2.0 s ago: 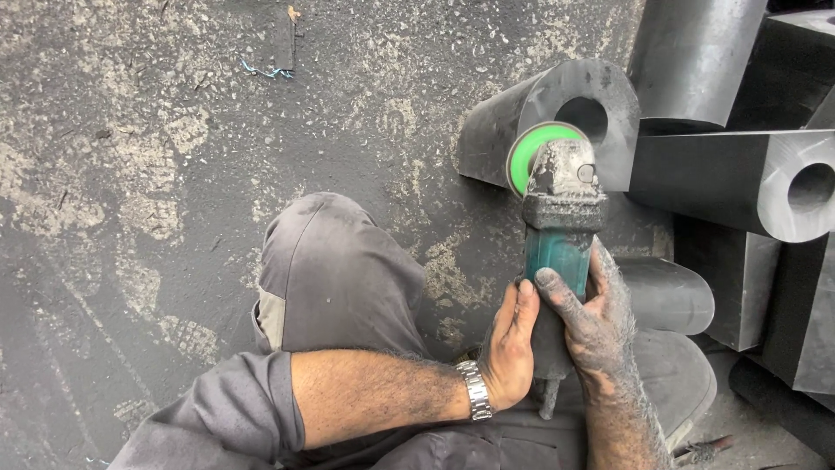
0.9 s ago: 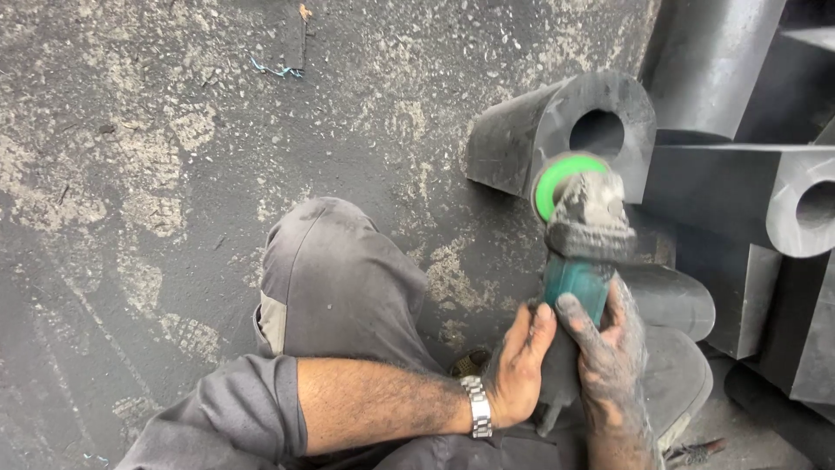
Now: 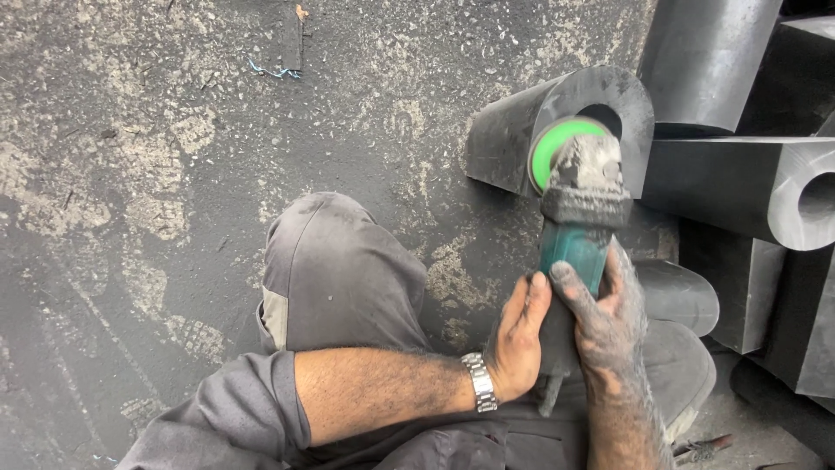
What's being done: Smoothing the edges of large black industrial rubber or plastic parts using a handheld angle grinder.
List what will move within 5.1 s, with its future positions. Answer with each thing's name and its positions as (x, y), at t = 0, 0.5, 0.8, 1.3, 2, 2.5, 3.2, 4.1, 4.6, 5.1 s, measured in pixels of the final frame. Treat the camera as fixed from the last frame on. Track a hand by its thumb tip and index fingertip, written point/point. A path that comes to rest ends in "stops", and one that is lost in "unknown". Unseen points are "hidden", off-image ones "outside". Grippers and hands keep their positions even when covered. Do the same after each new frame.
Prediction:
teal angle grinder with green disc: (578, 235) (579, 224) (607, 272) (579, 276) (572, 272) (596, 264) (577, 243) (615, 281) (619, 278) (611, 265)
left hand: (540, 282)/(555, 285) (535, 274)/(546, 272) (563, 309)/(568, 310) (552, 323)/(534, 314) (548, 312)/(552, 303) (554, 300)/(569, 297) (543, 283)/(554, 279) (593, 305)/(586, 307) (594, 302)/(588, 309) (600, 292)/(595, 299)
right hand: (561, 271)/(580, 233) (561, 263)/(580, 224) (583, 301)/(599, 269) (573, 308)/(590, 271) (563, 304)/(583, 263) (572, 297)/(591, 255) (562, 278)/(581, 236) (602, 273)/(603, 263) (604, 267)/(611, 253) (603, 259)/(612, 244)

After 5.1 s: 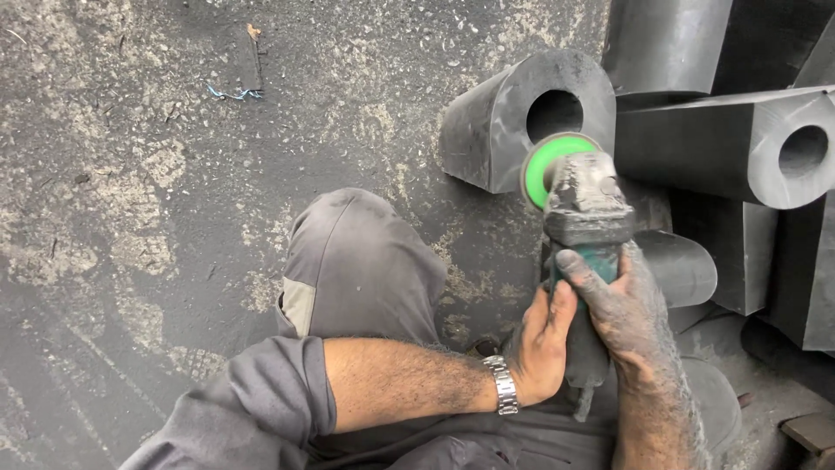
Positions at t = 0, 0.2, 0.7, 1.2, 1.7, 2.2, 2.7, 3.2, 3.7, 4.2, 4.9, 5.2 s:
teal angle grinder with green disc: (587, 253) (621, 249) (631, 246) (623, 230) (622, 226) (628, 226) (603, 245) (613, 274) (643, 270) (635, 247) (579, 272) (620, 259)
left hand: (575, 285)/(578, 287) (589, 275)/(581, 280) (609, 278)/(588, 293) (607, 263)/(583, 282) (601, 263)/(582, 288) (599, 265)/(583, 283) (586, 280)/(579, 287) (594, 303)/(583, 316) (618, 300)/(593, 319) (613, 281)/(594, 298) (566, 305)/(572, 296) (595, 295)/(587, 308)
right hand: (576, 249)/(586, 231) (593, 246)/(594, 235) (616, 243)/(606, 241) (614, 225)/(608, 219) (612, 226)/(606, 221) (614, 230)/(608, 222) (593, 240)/(590, 229) (606, 268)/(606, 254) (638, 268)/(628, 257) (625, 249)/(616, 245) (568, 275)/(573, 253) (609, 256)/(604, 246)

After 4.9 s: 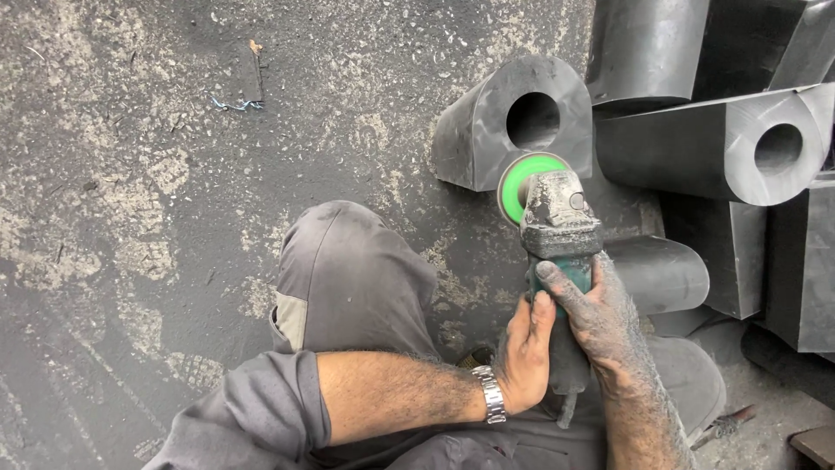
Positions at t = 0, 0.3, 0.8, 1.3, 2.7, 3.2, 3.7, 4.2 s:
teal angle grinder with green disc: (562, 265) (602, 253) (587, 249) (573, 240) (571, 199) (607, 150) (564, 166) (607, 201)
left hand: (548, 294)/(558, 291) (578, 287)/(574, 305) (566, 281)/(570, 296) (558, 272)/(566, 283) (553, 230)/(558, 237) (587, 185)/(564, 204) (559, 203)/(563, 222) (602, 242)/(582, 239)
right hand: (551, 267)/(558, 248) (590, 249)/(587, 241) (571, 244)/(575, 232) (560, 234)/(564, 230) (547, 189)/(556, 179) (586, 133)/(587, 133) (555, 156)/(560, 148) (604, 191)/(599, 183)

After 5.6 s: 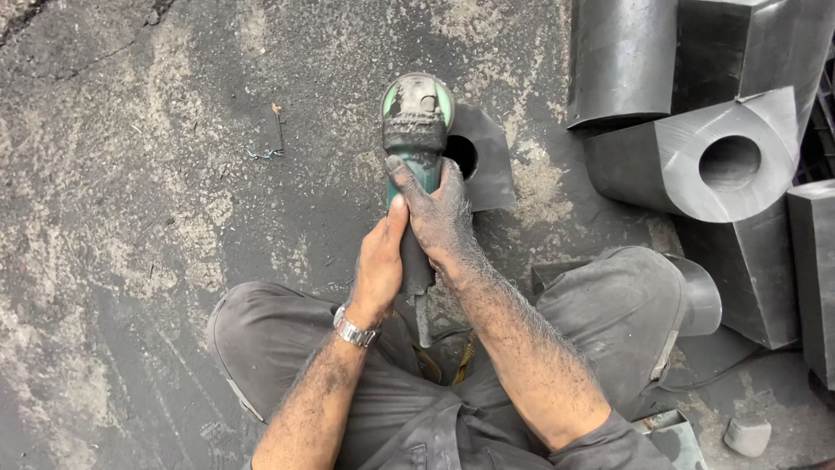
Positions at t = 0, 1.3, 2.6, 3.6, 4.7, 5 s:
teal angle grinder with green disc: (414, 172) (455, 211) (419, 218) (421, 209) (411, 215) (464, 191)
left hand: (398, 207)/(423, 228) (439, 246)/(447, 263) (407, 256)/(426, 269) (409, 246)/(433, 253) (410, 244)/(437, 255) (438, 224)/(447, 245)
right hand: (396, 167)/(416, 161) (441, 207)/(455, 203) (392, 218)/(418, 212) (389, 208)/(418, 203) (395, 203)/(416, 189) (439, 179)/(449, 177)

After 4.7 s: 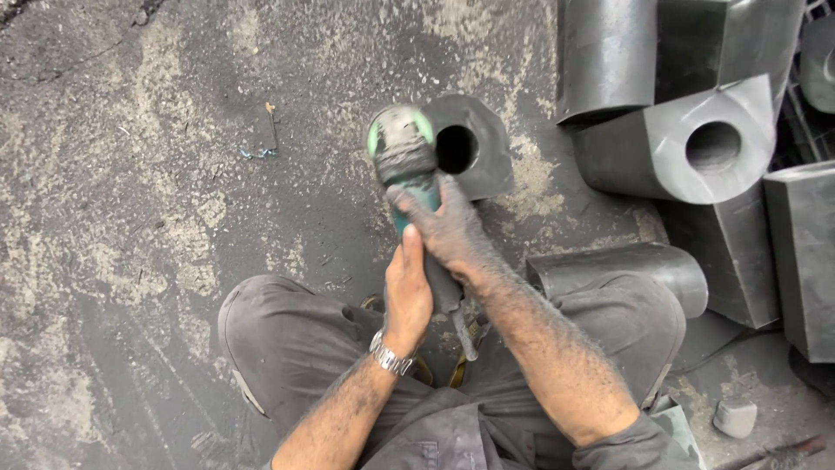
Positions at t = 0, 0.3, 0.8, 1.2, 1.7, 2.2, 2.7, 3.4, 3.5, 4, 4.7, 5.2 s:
teal angle grinder with green disc: (415, 202) (465, 178) (447, 190) (473, 221) (403, 208) (446, 261) (418, 257) (471, 266) (489, 262) (490, 260) (460, 175) (422, 158)
left hand: (416, 229)/(440, 243) (442, 209)/(448, 234) (427, 213)/(430, 240) (448, 248)/(442, 271) (394, 237)/(413, 243) (435, 292)/(443, 294) (406, 281)/(418, 281) (454, 303)/(458, 307) (469, 299)/(466, 307) (474, 294)/(470, 306) (427, 199)/(432, 226) (405, 187)/(418, 216)
right hand: (401, 189)/(418, 178) (443, 165)/(450, 166) (434, 170)/(448, 172) (462, 210)/(464, 212) (389, 197)/(412, 195) (429, 252)/(444, 245) (397, 243)/(413, 235) (449, 264)/(461, 258) (470, 255)/(476, 250) (470, 252)/(478, 245) (440, 162)/(451, 168) (416, 149)/(433, 156)

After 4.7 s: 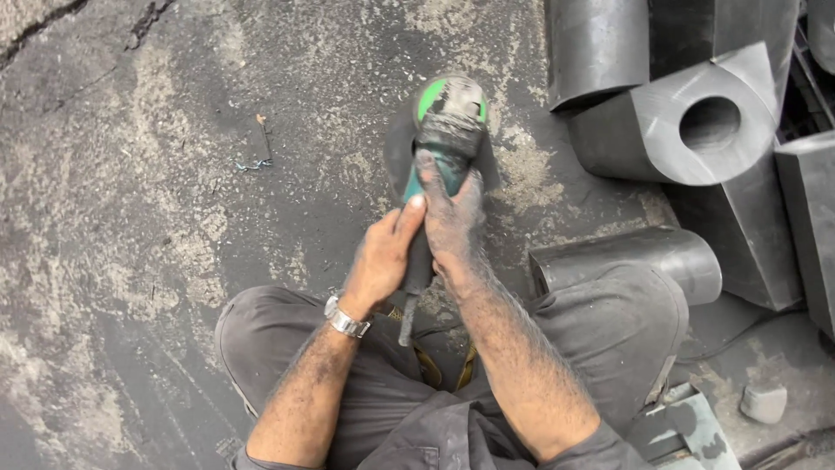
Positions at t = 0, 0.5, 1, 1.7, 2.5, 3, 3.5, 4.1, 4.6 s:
teal angle grinder with green disc: (440, 172) (399, 159) (409, 160) (513, 216) (480, 170) (488, 169) (484, 177) (440, 160) (433, 162)
left hand: (405, 201)/(418, 226) (382, 190)/(402, 217) (388, 197)/(406, 225) (497, 245)/(498, 270) (471, 202)/(481, 235) (464, 196)/(482, 222) (464, 204)/(476, 233) (432, 192)/(455, 226) (426, 193)/(457, 220)
right hand: (415, 162)/(432, 166) (390, 150)/(413, 155) (394, 154)/(413, 158) (519, 202)/(498, 209) (483, 150)/(474, 159) (488, 147)/(478, 156) (485, 156)/(478, 162) (435, 149)/(437, 153) (421, 148)/(431, 154)

